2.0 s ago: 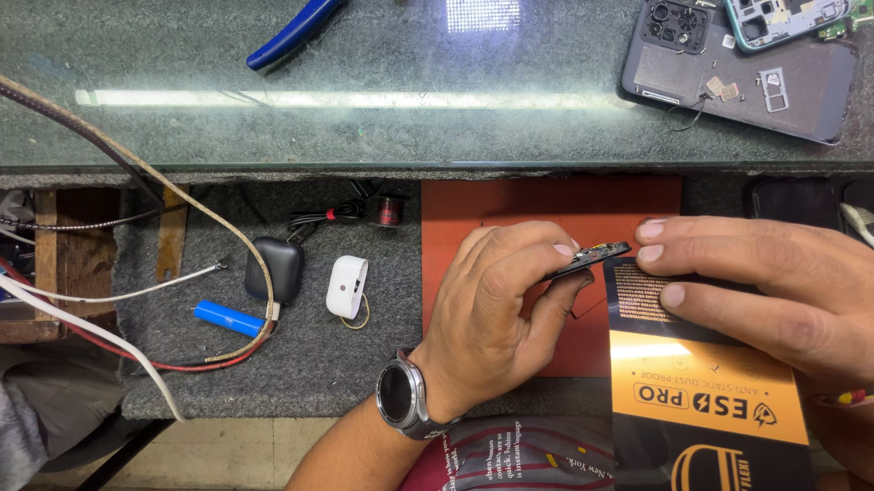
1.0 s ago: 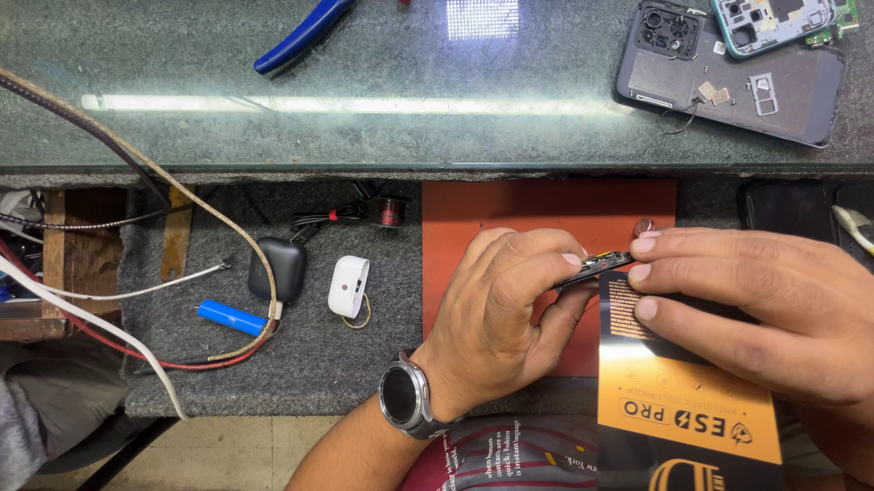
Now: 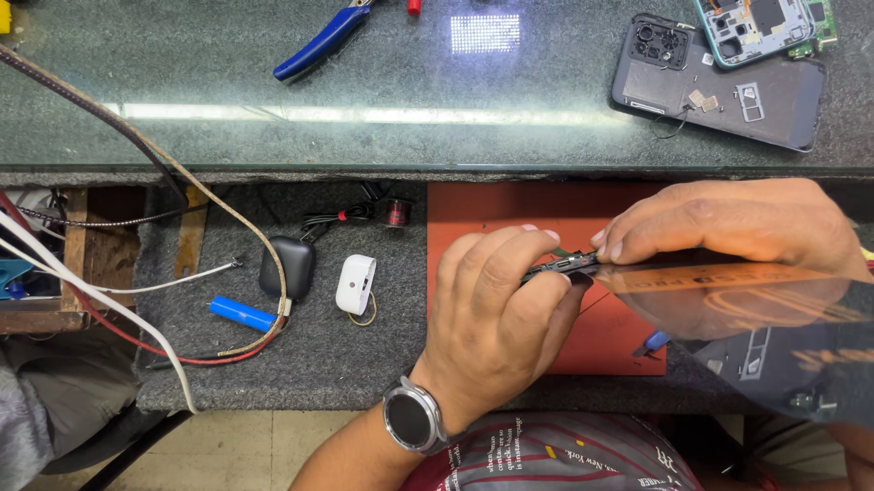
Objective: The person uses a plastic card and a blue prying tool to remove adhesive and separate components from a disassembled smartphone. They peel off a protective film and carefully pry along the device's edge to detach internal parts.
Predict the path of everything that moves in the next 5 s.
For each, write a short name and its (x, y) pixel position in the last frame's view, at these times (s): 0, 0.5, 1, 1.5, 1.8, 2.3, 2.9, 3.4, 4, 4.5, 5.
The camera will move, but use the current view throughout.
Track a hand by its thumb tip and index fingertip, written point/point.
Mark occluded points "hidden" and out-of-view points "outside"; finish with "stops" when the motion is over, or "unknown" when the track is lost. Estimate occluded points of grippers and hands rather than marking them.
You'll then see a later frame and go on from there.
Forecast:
disassembled black smartphone frame: (560, 266) (547, 265) (536, 264) (540, 279) (550, 285) (565, 290) (578, 292) stops
black and orange ESD Pro plastic card: (758, 314) (728, 295) (703, 296) (707, 340) (706, 398) (793, 420) (658, 463) (653, 471) (651, 468) (727, 419) (643, 471)
left hand: (579, 283)/(562, 275) (558, 284)/(548, 265) (551, 298)/(543, 286) (554, 313)/(535, 281) (543, 316)/(541, 282) (574, 307)/(561, 293) (579, 320)/(574, 295) (574, 335)/(573, 299) (568, 333)/(570, 297) (582, 310)/(575, 292) (564, 331)/(568, 292)
right hand: (642, 293)/(635, 250) (597, 293)/(603, 250) (583, 291)/(589, 252) (599, 324)/(590, 273) (613, 319)/(604, 278) (635, 326)/(642, 290) (662, 360)/(634, 326) (654, 362)/(630, 330) (652, 364)/(627, 331) (649, 348)/(634, 285) (644, 357)/(621, 323)

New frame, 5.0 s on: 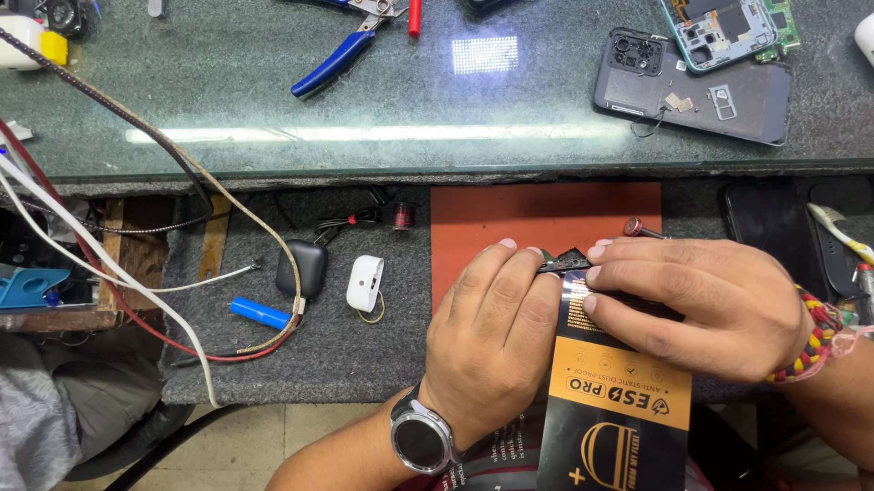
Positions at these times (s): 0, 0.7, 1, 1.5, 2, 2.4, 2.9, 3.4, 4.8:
disassembled black smartphone frame: (560, 267) (561, 271) (563, 274) (557, 276) (556, 270) (559, 270) (559, 269) (574, 258) (592, 267)
black and orange ESD Pro plastic card: (619, 416) (730, 317) (726, 342) (747, 344) (663, 410) (628, 415) (740, 178) (521, 232) (521, 232)
left hand: (551, 309)/(550, 269) (568, 290)/(559, 270) (568, 295)/(563, 278) (557, 292)/(546, 279) (564, 286)/(547, 271) (571, 288)/(552, 270) (571, 285)/(550, 270) (576, 290)/(566, 264) (593, 325)/(588, 283)
right hand: (622, 326)/(598, 294) (626, 305)/(613, 266) (617, 303)/(606, 266) (614, 303)/(613, 272) (637, 317)/(618, 287) (632, 326)/(609, 301) (626, 263)/(637, 237) (609, 305)/(658, 333) (607, 323)/(618, 317)

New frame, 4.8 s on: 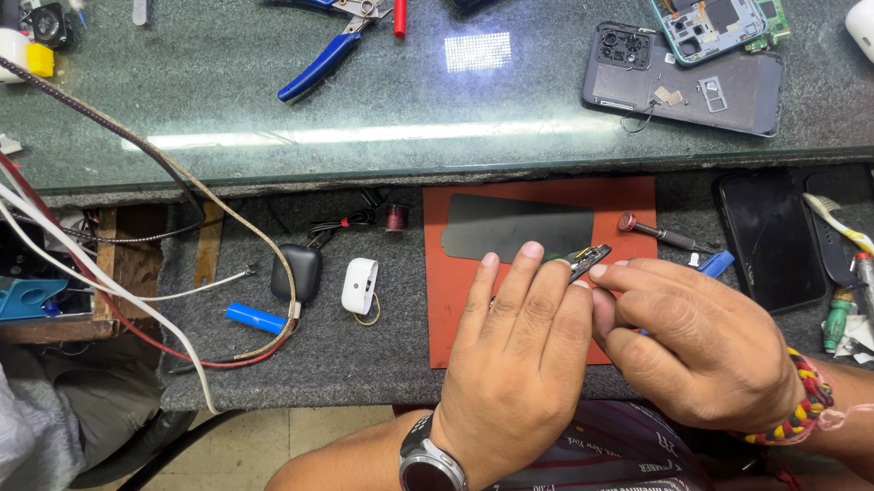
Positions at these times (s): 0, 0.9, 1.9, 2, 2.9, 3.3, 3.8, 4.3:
disassembled black smartphone frame: (582, 263) (588, 263) (525, 271) (505, 283) (465, 293) (466, 295) (477, 304) (488, 306)
left hand: (583, 321)/(578, 279) (576, 329)/(578, 284) (513, 293)/(506, 241) (504, 302)/(491, 244) (421, 339)/(436, 315) (422, 349)/(437, 325) (443, 359)/(460, 334) (460, 362)/(475, 334)
right hand: (599, 319)/(609, 312) (604, 302)/(631, 312) (544, 286)/(541, 246) (536, 291)/(533, 255) (486, 308)/(530, 297) (488, 302)/(531, 294) (499, 309)/(536, 298) (506, 345)/(551, 337)

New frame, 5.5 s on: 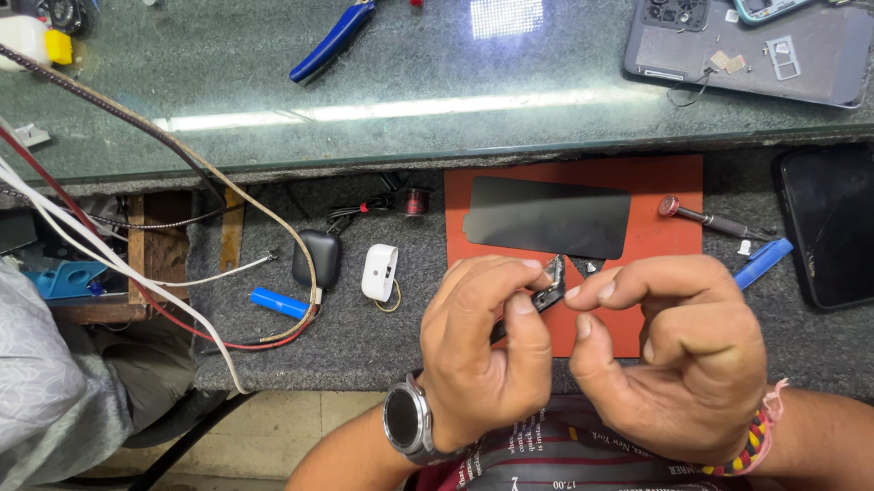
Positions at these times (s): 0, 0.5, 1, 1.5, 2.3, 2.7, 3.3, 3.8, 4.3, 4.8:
disassembled black smartphone frame: (544, 295) (552, 278) (538, 284) (539, 286) (521, 277) (513, 274) (525, 283) (531, 297) (530, 299) (525, 303)
left hand: (520, 294)/(528, 264) (526, 304)/(534, 291) (530, 311)/(532, 301) (507, 325)/(523, 292) (497, 317)/(488, 273) (494, 320)/(480, 272) (505, 333)/(499, 285) (518, 332)/(516, 321) (511, 334)/(503, 335) (509, 333)/(497, 342)
right hand: (577, 326)/(653, 363) (579, 334)/(646, 357) (577, 335)/(636, 342) (565, 347)/(629, 351) (558, 309)/(605, 311) (555, 295)/(597, 295) (555, 329)/(606, 334) (558, 348)/(616, 356) (553, 361)/(602, 376) (545, 365)/(595, 377)

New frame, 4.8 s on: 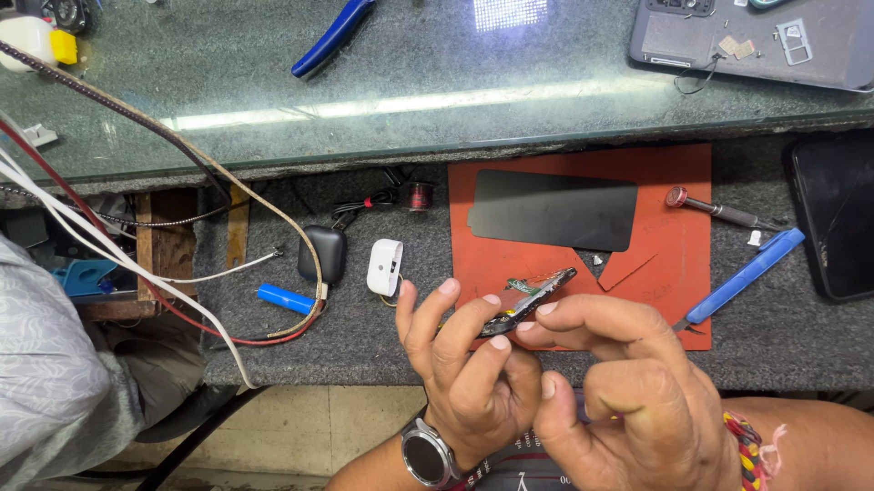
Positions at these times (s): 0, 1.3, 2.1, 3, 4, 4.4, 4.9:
disassembled black smartphone frame: (526, 304) (515, 310) (512, 313) (512, 319) (515, 316) stops
black and orange ESD Pro plastic card: (553, 210) (553, 210) (596, 207) (610, 465) (606, 458) (601, 446) (607, 420)
left hand: (511, 335)/(498, 344) (496, 344)/(483, 352) (486, 353)/(467, 363) (494, 363)/(485, 368) (496, 357)/(480, 364) (489, 354)/(472, 361) (480, 351)/(465, 354)
right hand: (546, 367)/(596, 380) (569, 344)/(617, 341) (636, 237)/(637, 211) (580, 412)/(569, 385) (565, 397)/(562, 368) (571, 378)/(564, 357) (572, 374)/(576, 340)

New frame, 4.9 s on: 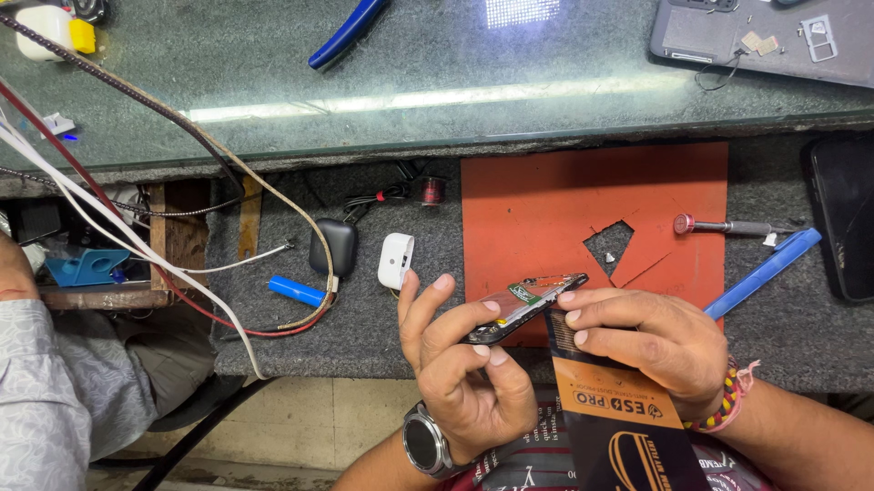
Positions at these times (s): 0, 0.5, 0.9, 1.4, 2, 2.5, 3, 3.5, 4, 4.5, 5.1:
disassembled black smartphone frame: (524, 307) (527, 310) (525, 308) (520, 311) (514, 324) (512, 315) (515, 312) (522, 311) stops
black and orange ESD Pro plastic card: (619, 416) (612, 438) (635, 414) (591, 239) stops
precision screwdriver with red cap: (732, 226) (732, 226) (732, 226) (722, 228) (344, 218) (176, 251) hidden hidden hidden hidden hidden
left hand: (490, 346)/(476, 348) (499, 349)/(484, 358) (492, 347)/(476, 353) (495, 354)/(482, 361) (506, 364)/(494, 371) (496, 356)/(481, 358) (496, 353)/(474, 362) (508, 356)/(487, 364) (505, 359)/(486, 366) (503, 352)/(468, 357) (508, 365)/(483, 368)
right hand: (581, 371)/(587, 336) (584, 371)/(581, 350) (596, 360)/(602, 328) (734, 253)/(736, 210) (407, 236)/(377, 203) (291, 224)/(281, 206) (555, 340)/(578, 321) (535, 365)/(605, 378) (543, 352)/(603, 369) (549, 325)/(604, 336) (531, 366)/(600, 381)

